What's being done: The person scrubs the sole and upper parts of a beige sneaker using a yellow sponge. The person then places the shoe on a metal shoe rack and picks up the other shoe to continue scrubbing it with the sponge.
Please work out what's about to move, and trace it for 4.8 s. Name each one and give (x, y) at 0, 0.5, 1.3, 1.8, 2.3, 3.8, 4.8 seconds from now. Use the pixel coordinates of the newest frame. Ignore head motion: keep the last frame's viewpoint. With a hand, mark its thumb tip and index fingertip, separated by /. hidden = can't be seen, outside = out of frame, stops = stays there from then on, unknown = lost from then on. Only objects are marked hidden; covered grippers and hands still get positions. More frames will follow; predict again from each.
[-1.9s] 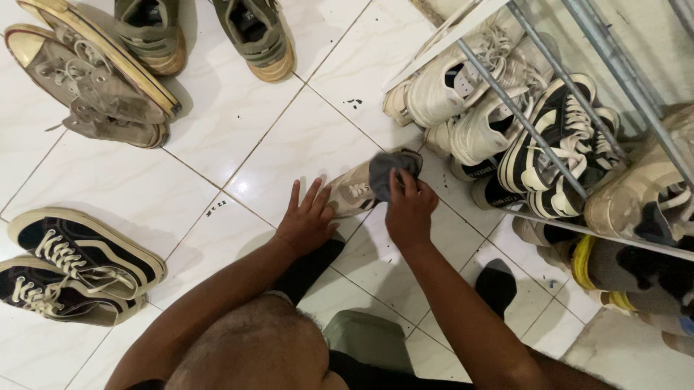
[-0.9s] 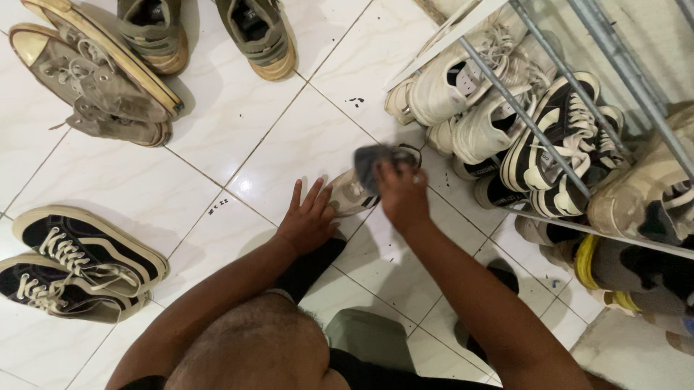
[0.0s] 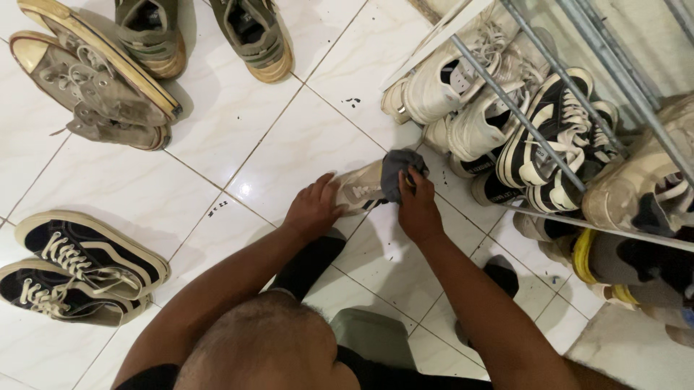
yellow and gray sponge: (400, 172) (409, 188) (377, 182) (386, 190) (363, 193) (382, 178) (419, 181)
left hand: (343, 209)/(335, 182) (362, 200)/(351, 181) (349, 208)/(340, 187) (354, 213)/(344, 188) stops
right hand: (406, 202)/(401, 173) (411, 219)/(409, 193) (386, 214)/(379, 184) (392, 203)/(387, 187) (369, 215)/(361, 190) (376, 194)/(394, 167) (421, 196)/(415, 173)

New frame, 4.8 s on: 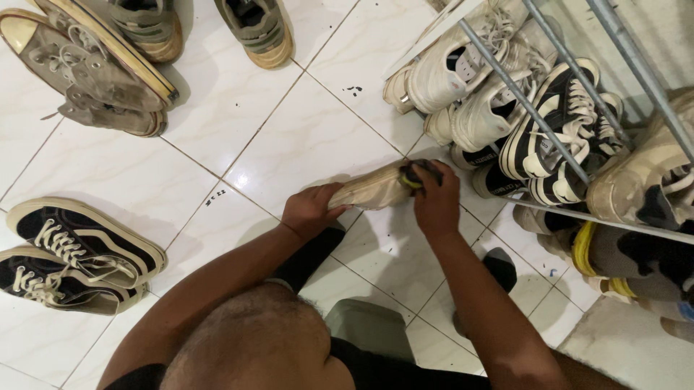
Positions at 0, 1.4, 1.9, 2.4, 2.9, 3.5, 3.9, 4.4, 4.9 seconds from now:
yellow and gray sponge: (419, 174) (414, 177) (381, 199) (402, 185) (396, 175) (383, 180) (387, 176) (401, 173) (412, 177)
right hand: (421, 190)/(415, 166) (411, 200)/(407, 175) (381, 220)/(373, 196) (401, 205)/(397, 180) (394, 194)/(392, 172) (386, 198)/(374, 176) (390, 199)/(378, 173) (399, 195)/(392, 168) (410, 199)/(407, 170)

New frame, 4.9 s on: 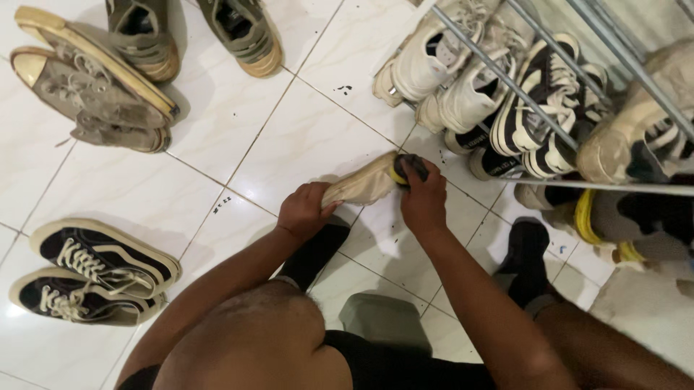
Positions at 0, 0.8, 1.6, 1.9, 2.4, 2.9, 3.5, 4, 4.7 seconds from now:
beige sneaker: (363, 182) (351, 184) (352, 188) (348, 186) (354, 186) (352, 186) (358, 183) (354, 186) (361, 184)
yellow and gray sponge: (409, 169) (360, 172) (381, 167) (364, 170) (393, 160) (364, 178) (355, 191) (384, 172) (402, 180)
left hand: (340, 202)/(328, 185) (332, 211)/(318, 189) (332, 214)/(318, 192) (332, 213)/(318, 191) (334, 212)/(318, 192) (335, 214)/(319, 192) (335, 213)/(319, 191) (334, 213)/(319, 192) (338, 219)/(329, 188)
right hand: (409, 191)/(403, 163) (357, 203)/(352, 172) (375, 187)/(369, 168) (361, 193)/(356, 173) (386, 182)/(385, 157) (366, 199)/(352, 178) (358, 214)/(347, 194) (380, 198)/(370, 171) (393, 176)/(402, 158)

